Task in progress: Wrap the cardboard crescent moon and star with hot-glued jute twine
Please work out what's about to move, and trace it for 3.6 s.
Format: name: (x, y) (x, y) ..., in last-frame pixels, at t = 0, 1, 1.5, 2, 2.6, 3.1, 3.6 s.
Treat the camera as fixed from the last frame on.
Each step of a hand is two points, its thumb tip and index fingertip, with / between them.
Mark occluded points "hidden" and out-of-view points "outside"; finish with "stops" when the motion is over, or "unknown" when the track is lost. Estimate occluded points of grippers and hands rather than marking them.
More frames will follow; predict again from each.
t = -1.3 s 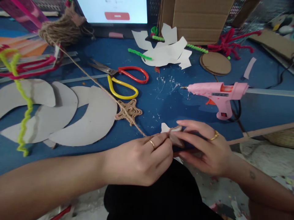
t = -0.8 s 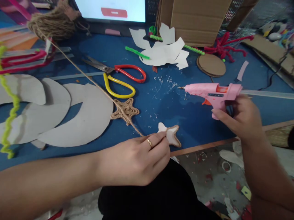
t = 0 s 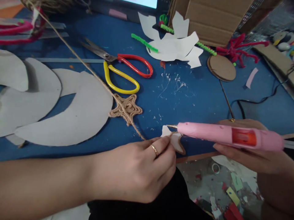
pink hot glue gun: (232, 136) (227, 137) (220, 136) (222, 138) (222, 139) (220, 136) (222, 136)
left hand: (168, 168)/(177, 156) (167, 168)/(172, 160) stops
right hand: (210, 145)/(221, 146) (212, 150)/(228, 150) (208, 145)/(222, 148) (211, 146)/(225, 149) (211, 148)/(228, 152) (213, 147)/(233, 152) (216, 143)/(246, 152)

